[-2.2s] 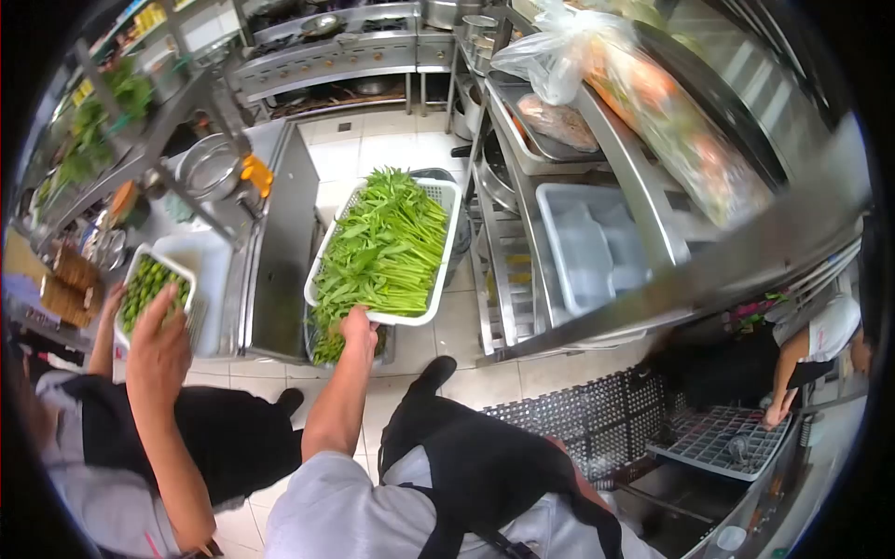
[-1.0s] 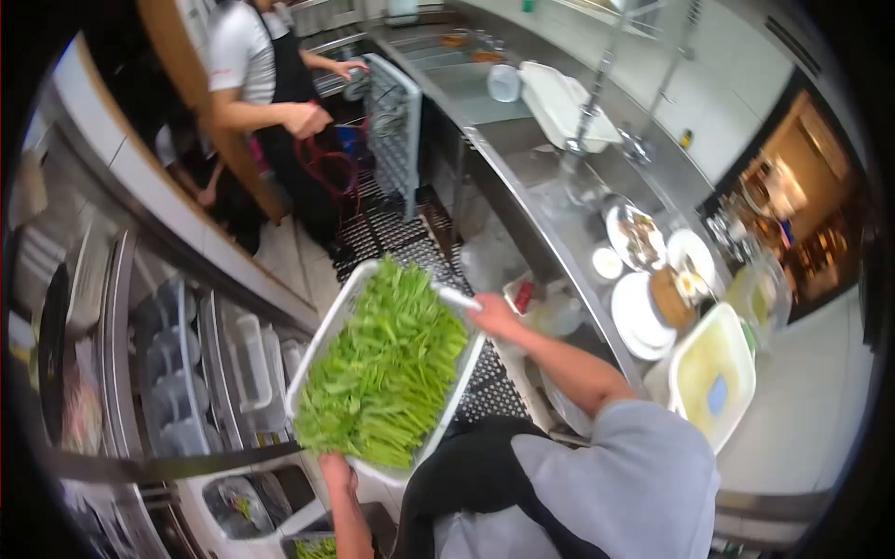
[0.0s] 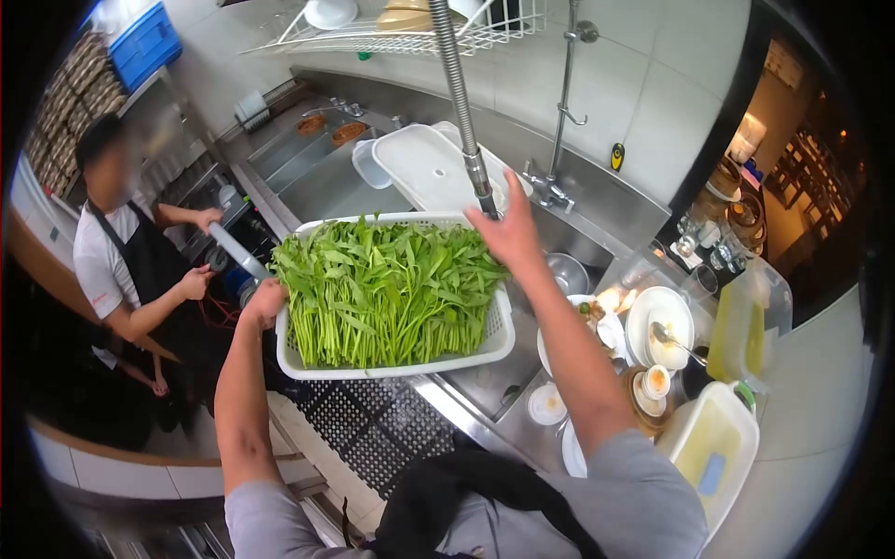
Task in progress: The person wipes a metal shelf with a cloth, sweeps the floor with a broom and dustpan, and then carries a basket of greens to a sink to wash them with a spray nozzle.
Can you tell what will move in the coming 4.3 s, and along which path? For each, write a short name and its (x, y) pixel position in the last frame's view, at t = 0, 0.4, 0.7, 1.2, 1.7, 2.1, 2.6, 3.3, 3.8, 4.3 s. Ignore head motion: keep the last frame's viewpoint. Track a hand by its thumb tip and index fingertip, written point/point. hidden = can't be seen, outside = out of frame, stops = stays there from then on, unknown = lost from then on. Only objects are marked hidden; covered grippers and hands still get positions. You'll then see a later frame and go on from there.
white basket of leafy greens: (393, 295) (425, 277) (445, 292) (443, 268) (455, 282) (455, 283) (458, 277) (460, 270) (453, 281) (465, 308)
spray nozzle on metal hose: (488, 205) (548, 138) (530, 132) (561, 141) (552, 137) (549, 138) (524, 137) (488, 140) (472, 147) (468, 124)
left hand: (292, 289)/(300, 285) (347, 237)/(353, 238) (377, 241)/(383, 243) (376, 222)/(380, 223) (389, 239)/(391, 236) (389, 241)/(392, 234) (393, 240)/(400, 231) (396, 243)/(402, 238) (415, 246)/(420, 240) (415, 268)/(414, 260)
right hand: (482, 209)/(508, 178) (533, 125)/(534, 121) (517, 123)/(514, 118) (529, 122)/(524, 114) (520, 124)/(517, 116) (517, 123)/(514, 116) (497, 119)/(492, 119) (467, 121)/(466, 119) (460, 133)/(461, 131) (462, 113)/(461, 112)

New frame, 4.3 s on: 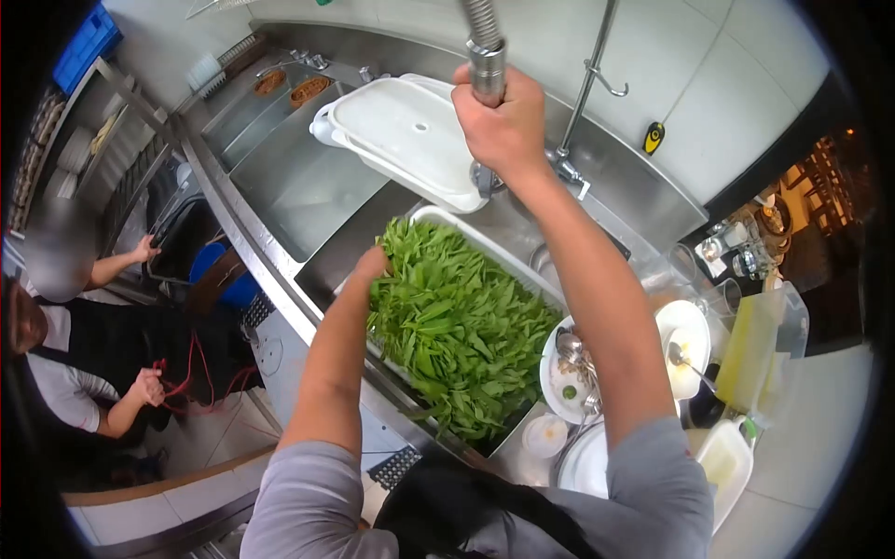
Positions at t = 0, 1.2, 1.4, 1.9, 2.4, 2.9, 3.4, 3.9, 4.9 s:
white basket of leafy greens: (459, 319) outside stops
spray nozzle on metal hose: (488, 147) (396, 239) hidden hidden hidden hidden hidden hidden hidden
left hand: (397, 263)/(395, 251) outside outside unknown
right hand: (463, 89)/(460, 85) (279, 338)/(286, 303) outside unknown

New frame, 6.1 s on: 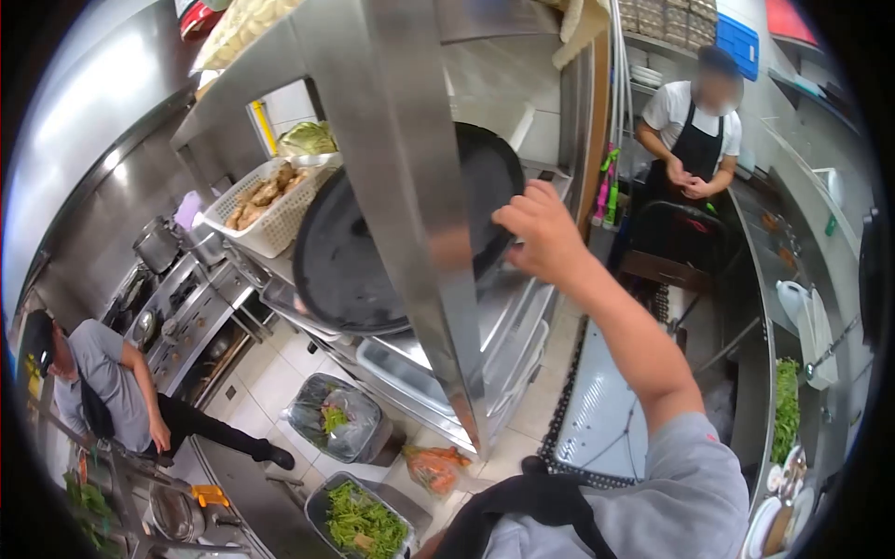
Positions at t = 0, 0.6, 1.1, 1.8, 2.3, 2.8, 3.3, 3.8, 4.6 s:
white basket of leafy greens: (785, 408) (785, 408) (785, 408) (785, 408) (785, 408) (788, 409) (794, 397) (807, 394) (807, 394)
spray nozzle on metal hose: hidden (816, 361) (816, 361) (816, 361) (813, 356) (812, 363) (802, 372) (833, 417) (828, 446)

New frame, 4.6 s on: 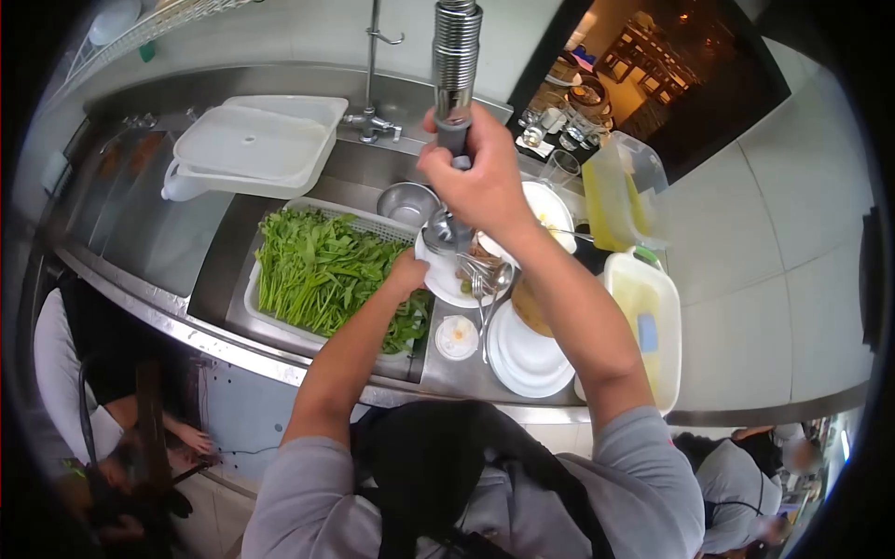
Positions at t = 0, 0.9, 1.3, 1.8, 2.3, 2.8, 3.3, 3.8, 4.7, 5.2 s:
spray nozzle on metal hose: (450, 189) (418, 191) (372, 187) (340, 195) (370, 201) (425, 204) (418, 231) (414, 175) (365, 190) (376, 203)
left hand: (430, 263)/(432, 258) (346, 269)/(332, 238) (342, 268)/(332, 240) (315, 265)/(300, 243) (385, 288)/(380, 255) (366, 280)/(368, 260) (357, 322)/(351, 315) (305, 261)/(285, 244) (300, 270)/(269, 251) (298, 265)/(266, 246)
right hand: (433, 154)/(429, 126) (364, 159)/(366, 115) (333, 146)/(325, 108) (316, 156)/(304, 112) (353, 168)/(341, 128) (372, 182)/(358, 144) (362, 206)/(342, 165) (355, 144)/(324, 66) (232, 202)/(174, 134) (248, 207)/(189, 133)

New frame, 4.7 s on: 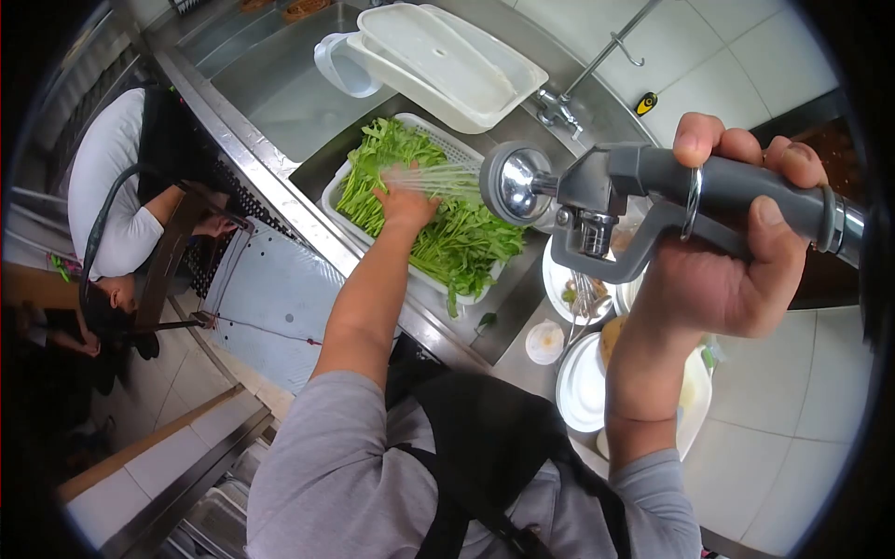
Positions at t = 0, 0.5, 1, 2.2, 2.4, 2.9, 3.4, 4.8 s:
spray nozzle on metal hose: (615, 193) (615, 214) (581, 221) (497, 184) (500, 186) (570, 237) (589, 263) (688, 261)
left hand: (434, 201)/(412, 166) (437, 196)/(413, 159) (475, 198)/(473, 184) (482, 211)/(499, 220) (483, 208)/(502, 214) (524, 256)/(524, 258) (455, 279)/(457, 270) (416, 175)/(375, 155)
right hand: (774, 243)/(786, 157) (777, 257)/(791, 173) (613, 191)/(626, 162) (486, 246)/(481, 245) (512, 228)/(505, 227) (569, 203)/(577, 193) (642, 229)/(644, 220) (819, 314)/(823, 272)

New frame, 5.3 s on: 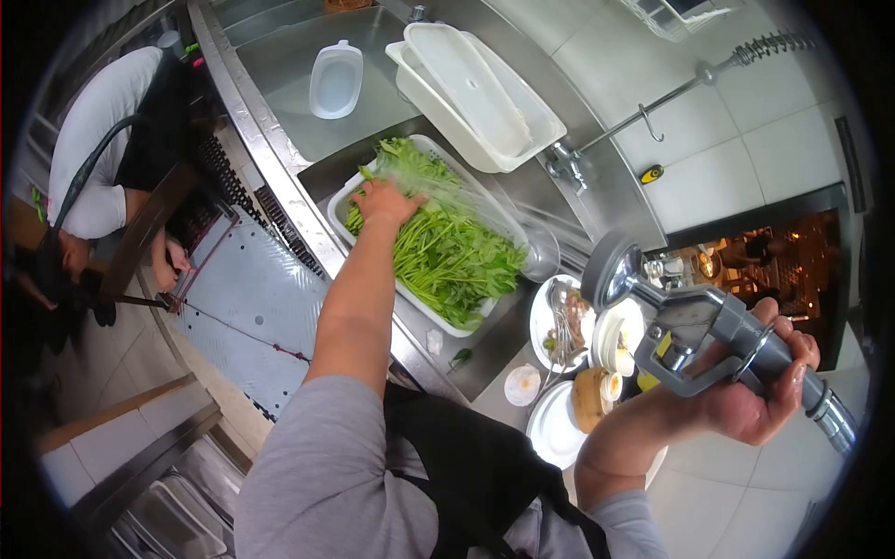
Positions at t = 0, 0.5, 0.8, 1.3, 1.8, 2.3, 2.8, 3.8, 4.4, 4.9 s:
spray nozzle on metal hose: (696, 321) (678, 295) (678, 279) (666, 299) (671, 350) (603, 302) (550, 292) (574, 193) (507, 245) (579, 316)
left hand: (425, 197)/(383, 176) (428, 183)/(399, 163) (438, 197)/(420, 175) (445, 210)/(432, 181) (433, 195)/(416, 162) (483, 268)/(496, 272) (494, 279)/(508, 281) (479, 256)/(486, 245) (451, 324)/(443, 318) (445, 316)/(454, 308)
right hand: (802, 376)/(805, 340) (786, 349)/(792, 316) (781, 336)/(784, 302) (765, 348)/(772, 324) (749, 390)/(753, 372) (619, 274)/(619, 277) (559, 289)/(560, 266) (542, 266)/(568, 243) (518, 206)/(522, 207) (608, 289)/(610, 286)

